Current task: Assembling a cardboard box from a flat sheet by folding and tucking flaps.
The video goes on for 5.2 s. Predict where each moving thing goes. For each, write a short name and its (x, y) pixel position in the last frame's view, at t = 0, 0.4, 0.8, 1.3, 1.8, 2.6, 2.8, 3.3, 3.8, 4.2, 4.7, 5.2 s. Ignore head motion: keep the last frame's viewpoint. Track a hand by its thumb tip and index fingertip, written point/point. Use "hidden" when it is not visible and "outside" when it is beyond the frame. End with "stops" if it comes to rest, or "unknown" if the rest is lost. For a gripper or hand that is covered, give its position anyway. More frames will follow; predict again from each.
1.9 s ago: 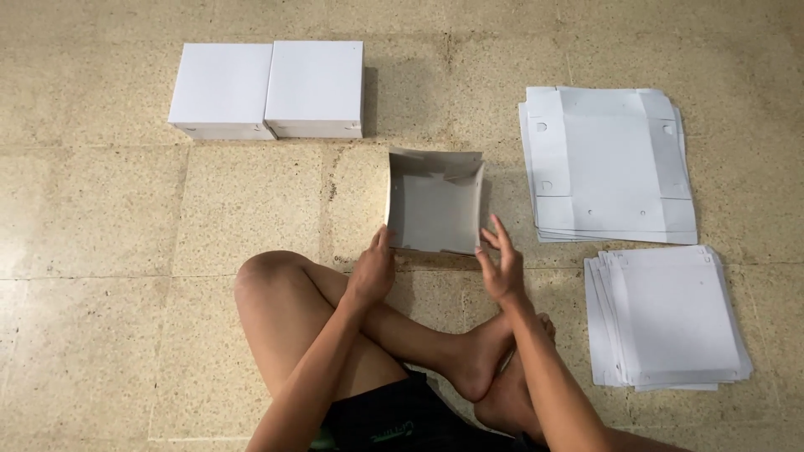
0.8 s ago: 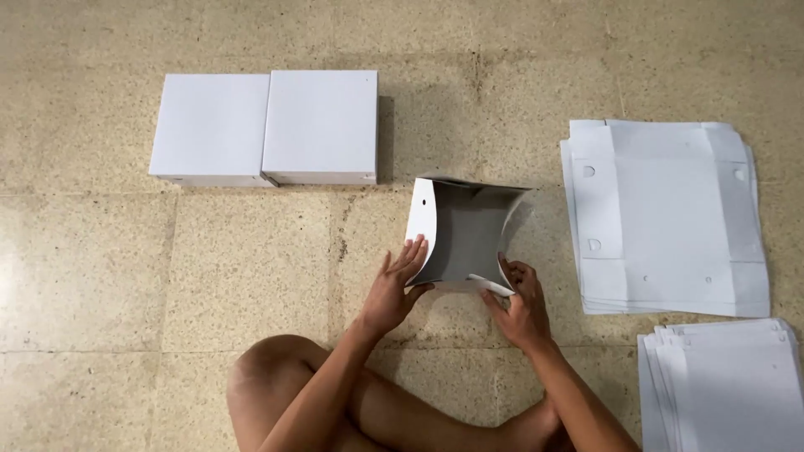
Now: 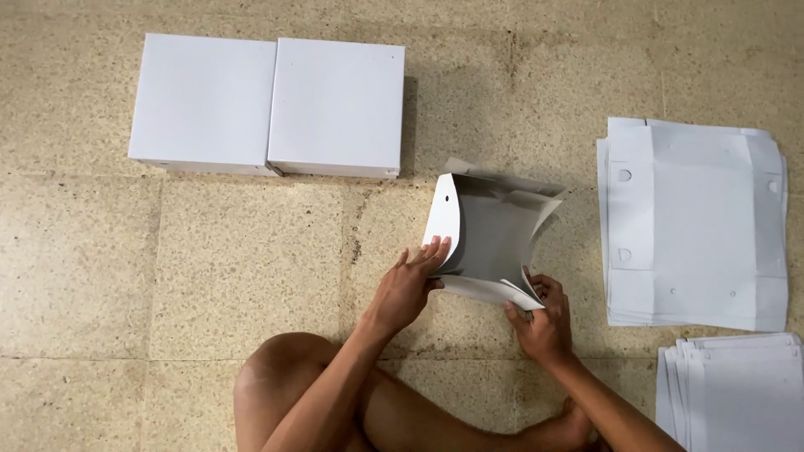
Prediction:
half-folded cardboard box: (492, 239) (484, 240) (487, 252) (463, 256) (467, 272) (455, 314) (444, 313) (452, 288) (472, 280) (472, 278) (464, 277) (462, 280)
left hand: (445, 285)/(449, 239) (440, 292)/(420, 240) (418, 301)/(401, 304) (421, 318)/(410, 301) (438, 344)/(425, 298) (450, 334)/(440, 299) (462, 409)/(441, 347) (461, 365)/(467, 357) (494, 370)/(491, 357) (482, 381)/(492, 358) (480, 377)/(485, 369) (489, 375)/(488, 365)
right hand: (504, 304)/(523, 270) (506, 305)/(526, 272) (511, 327)/(541, 292) (535, 329)/(584, 300) (518, 338)/(521, 301) (562, 309)/(564, 279) (551, 320)/(536, 290) (543, 321)/(543, 298) (492, 357)/(504, 328) (490, 370)/(488, 350) (500, 371)/(497, 359) (509, 365)/(501, 378)

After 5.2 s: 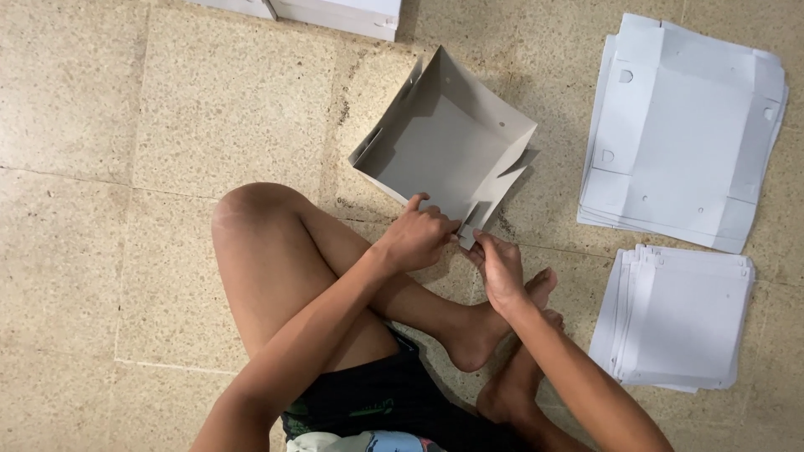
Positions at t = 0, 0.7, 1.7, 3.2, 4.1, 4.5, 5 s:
left hand: (455, 238)/(456, 232) (457, 225)/(457, 227) (455, 227)/(454, 227) (452, 226)/(460, 217) (453, 233)/(445, 236) (444, 238)/(459, 236) (412, 216)/(382, 150)
right hand: (476, 228)/(466, 240) (464, 227)/(462, 240) (461, 233)/(465, 243) (462, 245)/(462, 229) (459, 254)/(445, 238) (515, 211)/(557, 178) (496, 209)/(545, 166)

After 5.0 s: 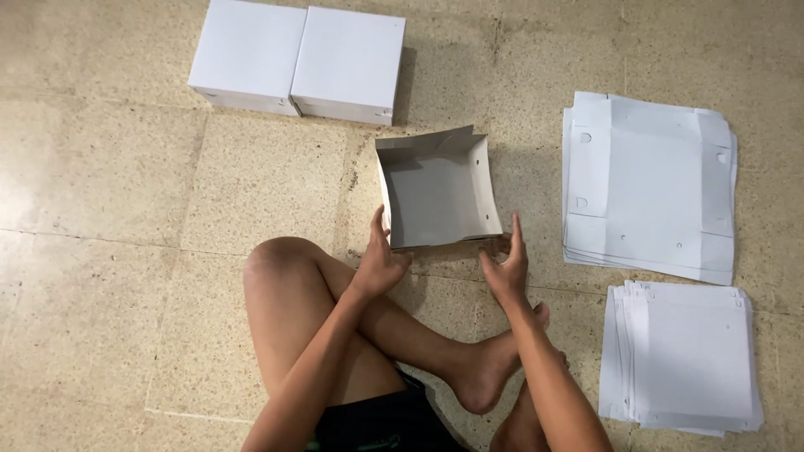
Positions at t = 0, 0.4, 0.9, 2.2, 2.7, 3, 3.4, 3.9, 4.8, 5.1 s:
half-folded cardboard box: (437, 191) (443, 202) (448, 198) (438, 203) (448, 205) (484, 217) (460, 223) (450, 215) (432, 211) (432, 204)
left hand: (410, 258)/(382, 205) (401, 243)/(400, 211) (411, 247)/(419, 202) (388, 238)/(382, 214) (406, 234)/(394, 211) (433, 285)/(459, 250) (458, 279)/(467, 276) (469, 270)/(478, 268) (465, 268)/(467, 264) (467, 254)/(465, 258)
right hand: (485, 251)/(521, 211) (468, 261)/(479, 246) (466, 268)/(476, 247) (499, 251)/(504, 242) (484, 254)/(495, 235) (528, 251)/(556, 237) (504, 247)/(509, 233) (525, 248)/(514, 240) (477, 269)/(481, 241) (476, 259)/(485, 241)

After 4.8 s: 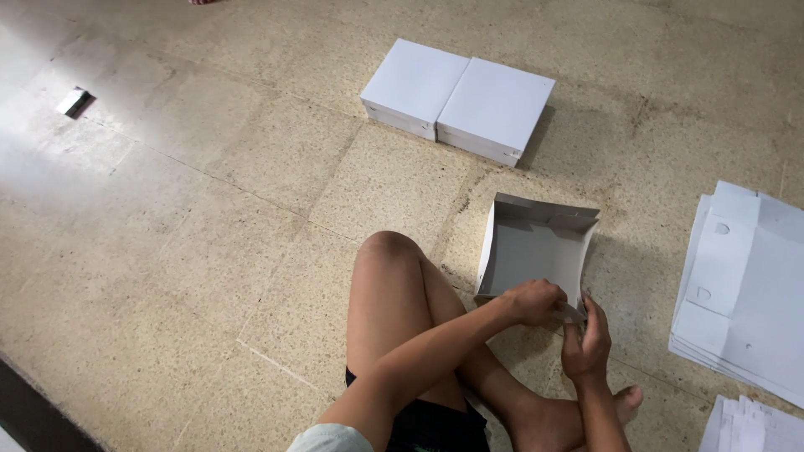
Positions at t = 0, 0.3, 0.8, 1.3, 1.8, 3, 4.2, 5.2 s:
half-folded cardboard box: (536, 251) (538, 245) (542, 249) (530, 286) (522, 249) (517, 241) (512, 235) (510, 238)
left hand: (555, 317)/(558, 314) (561, 303)/(556, 308) (580, 291)/(595, 295) (585, 296)/(599, 291) (577, 273)/(590, 270) (580, 261)/(579, 273) (572, 265)/(576, 270) (569, 267)/(572, 267)
right hand: (572, 318)/(582, 293) (572, 309)/(585, 295) (601, 302)/(610, 305) (598, 302)/(589, 298) (590, 282)/(583, 282) (591, 284)/(583, 283) (579, 279)/(578, 280) (574, 286)/(570, 281)

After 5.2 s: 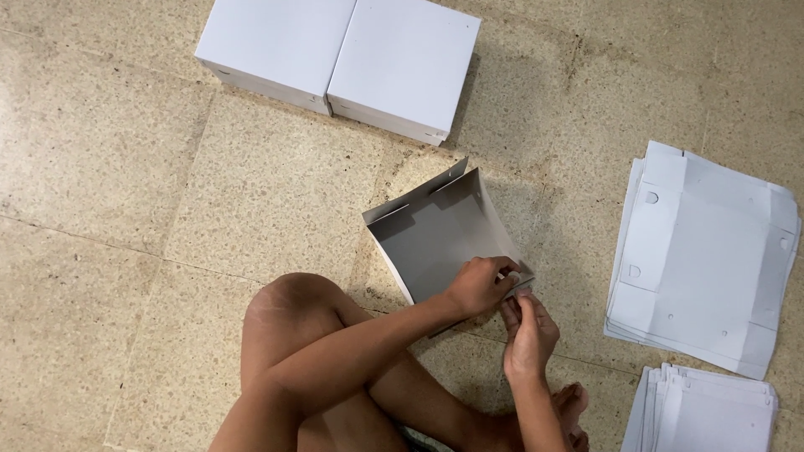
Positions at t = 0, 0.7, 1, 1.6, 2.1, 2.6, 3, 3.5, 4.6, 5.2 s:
half-folded cardboard box: (446, 244) (444, 241) (454, 244) (453, 243) (525, 239) (505, 230) (514, 230) (512, 266) (490, 251) (494, 243)
left hand: (515, 277)/(518, 272) (521, 293)/(515, 286) (509, 316)/(505, 310) (492, 317)/(492, 316) (466, 284)/(474, 283) (454, 256)/(448, 210) (477, 269)/(445, 219) (448, 292)/(440, 239) (455, 323)/(461, 315) (443, 303)/(426, 263)
right hand: (523, 298)/(517, 292) (520, 294)/(522, 283) (540, 299)/(545, 283) (523, 300)/(517, 286) (535, 301)/(592, 291) (524, 294)/(544, 281) (527, 300)/(540, 288) (514, 348)/(569, 318) (536, 327)/(593, 308) (516, 308)/(531, 291)

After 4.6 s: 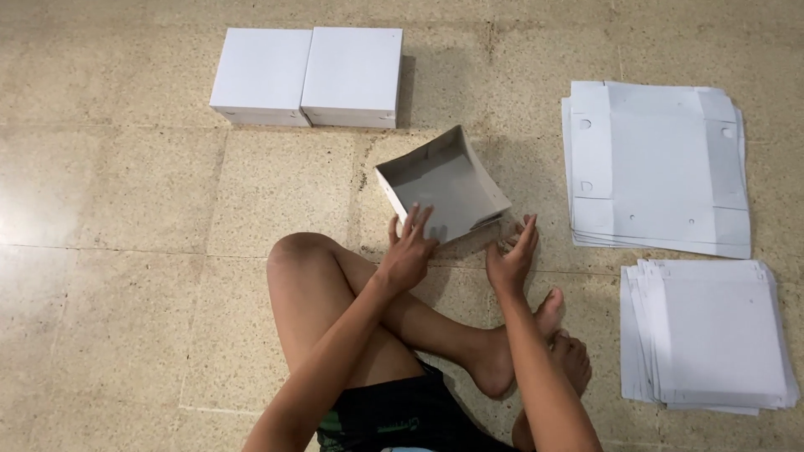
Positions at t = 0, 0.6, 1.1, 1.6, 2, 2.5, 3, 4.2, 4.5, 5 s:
half-folded cardboard box: (442, 188) (449, 186) (446, 180) (452, 186) (429, 177) (431, 176) (430, 175) (427, 176) (424, 174) (427, 199)
left hand: (430, 253)/(434, 248) (418, 241)/(400, 216) (427, 243)/(429, 228) (451, 259)/(448, 247) (461, 251)/(455, 239) (464, 230)/(457, 228) (456, 226)/(457, 228) (450, 227)/(454, 221) (452, 229)/(455, 222) (459, 249)/(437, 259)
right hand: (498, 244)/(537, 213) (485, 238)/(493, 220) (495, 228)/(498, 212) (499, 219)/(520, 208) (466, 219)/(466, 212) (470, 233)/(466, 238) (476, 228)/(471, 234) (467, 240)/(468, 233) (459, 243)/(458, 228) (474, 231)/(500, 208)

